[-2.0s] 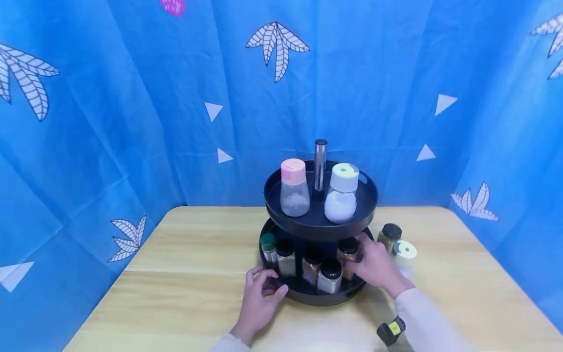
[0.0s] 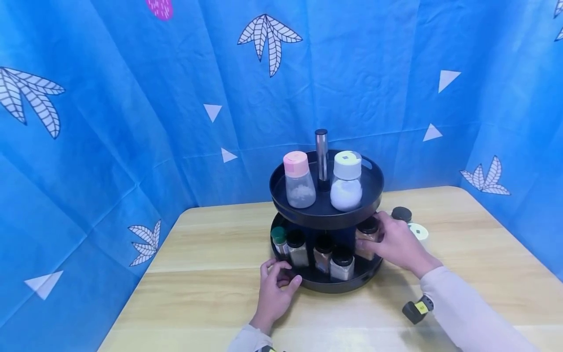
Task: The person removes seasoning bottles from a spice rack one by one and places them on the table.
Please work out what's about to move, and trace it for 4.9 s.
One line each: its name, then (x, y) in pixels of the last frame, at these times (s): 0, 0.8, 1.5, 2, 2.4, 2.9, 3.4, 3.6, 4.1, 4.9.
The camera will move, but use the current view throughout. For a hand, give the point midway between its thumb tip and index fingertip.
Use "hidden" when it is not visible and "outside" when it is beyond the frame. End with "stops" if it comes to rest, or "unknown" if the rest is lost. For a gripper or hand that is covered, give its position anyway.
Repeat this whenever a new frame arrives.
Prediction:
black-lidded jar of tan spice: (367, 238) (373, 236) (379, 236) (386, 238) (393, 244) (395, 250) (397, 256) (396, 259) (395, 263) (396, 265)
right hand: (362, 232) (370, 233) (376, 233) (384, 236) (389, 240) (390, 246) (392, 252) (392, 255) (390, 258) (390, 260)

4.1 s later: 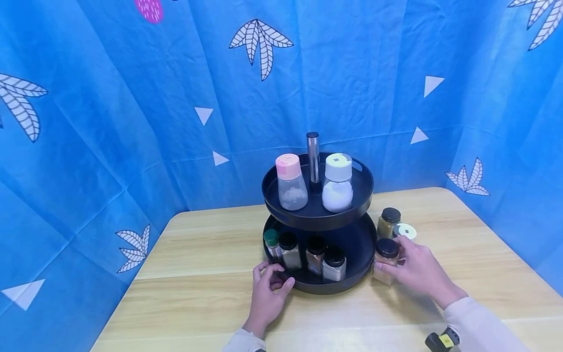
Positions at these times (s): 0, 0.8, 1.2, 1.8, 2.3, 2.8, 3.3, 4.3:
right hand: (380, 258) (380, 259) (380, 259) (383, 249) (375, 242) (341, 253) (326, 262) (327, 264)

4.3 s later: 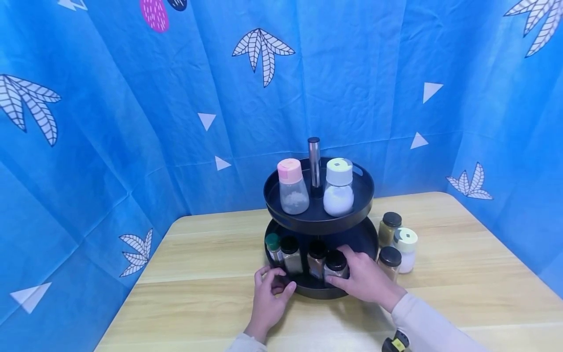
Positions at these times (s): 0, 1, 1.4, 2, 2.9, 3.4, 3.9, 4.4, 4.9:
black-lidded jar of white seasoning: (336, 267) (337, 266) (338, 264) (348, 258) (359, 253) (363, 251) (365, 247) (369, 244) (374, 240)
right hand: (328, 267) (328, 266) (331, 262) (340, 254) (352, 248) (356, 245) (360, 243) (363, 237) (369, 235)

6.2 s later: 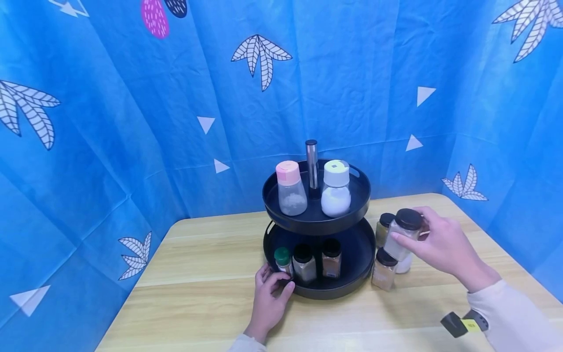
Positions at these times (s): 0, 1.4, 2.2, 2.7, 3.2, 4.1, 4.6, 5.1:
black-lidded jar of white seasoning: (403, 234) (418, 249) (415, 265) (414, 268) stops
right hand: (399, 228) (414, 242) (410, 256) (409, 261) (409, 263) (422, 252) (356, 279) (348, 286)

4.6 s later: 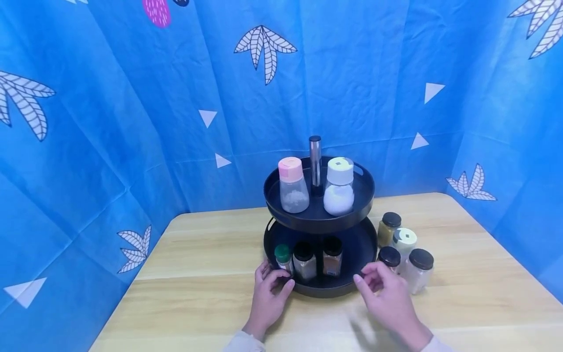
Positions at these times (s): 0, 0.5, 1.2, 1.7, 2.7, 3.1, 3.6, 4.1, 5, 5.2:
black-lidded jar of dark reddish-brown spice: (333, 257) (333, 257) (333, 257) (333, 257) (333, 257) (333, 257) (333, 257) (291, 244) stops
left hand: (289, 280) (289, 280) (287, 279) (273, 269) (273, 267) (271, 261) (273, 245) (281, 240) (293, 238) (293, 237)
right hand: (357, 279) (348, 285) (351, 283) (332, 295) (341, 287) (332, 292) (339, 289) stops

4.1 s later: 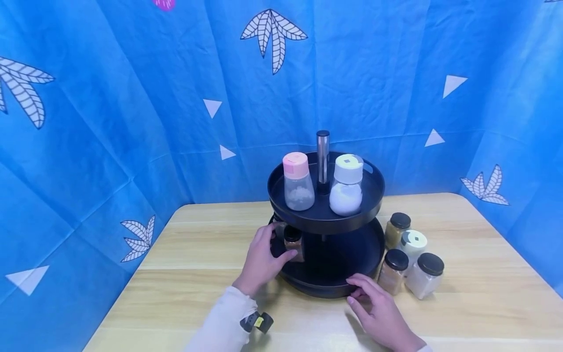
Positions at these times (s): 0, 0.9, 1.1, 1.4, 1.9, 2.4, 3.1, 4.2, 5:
left hand: (284, 238) (297, 236) (297, 235) (296, 235) (295, 236) (295, 237) (293, 237) (288, 240) (283, 241)

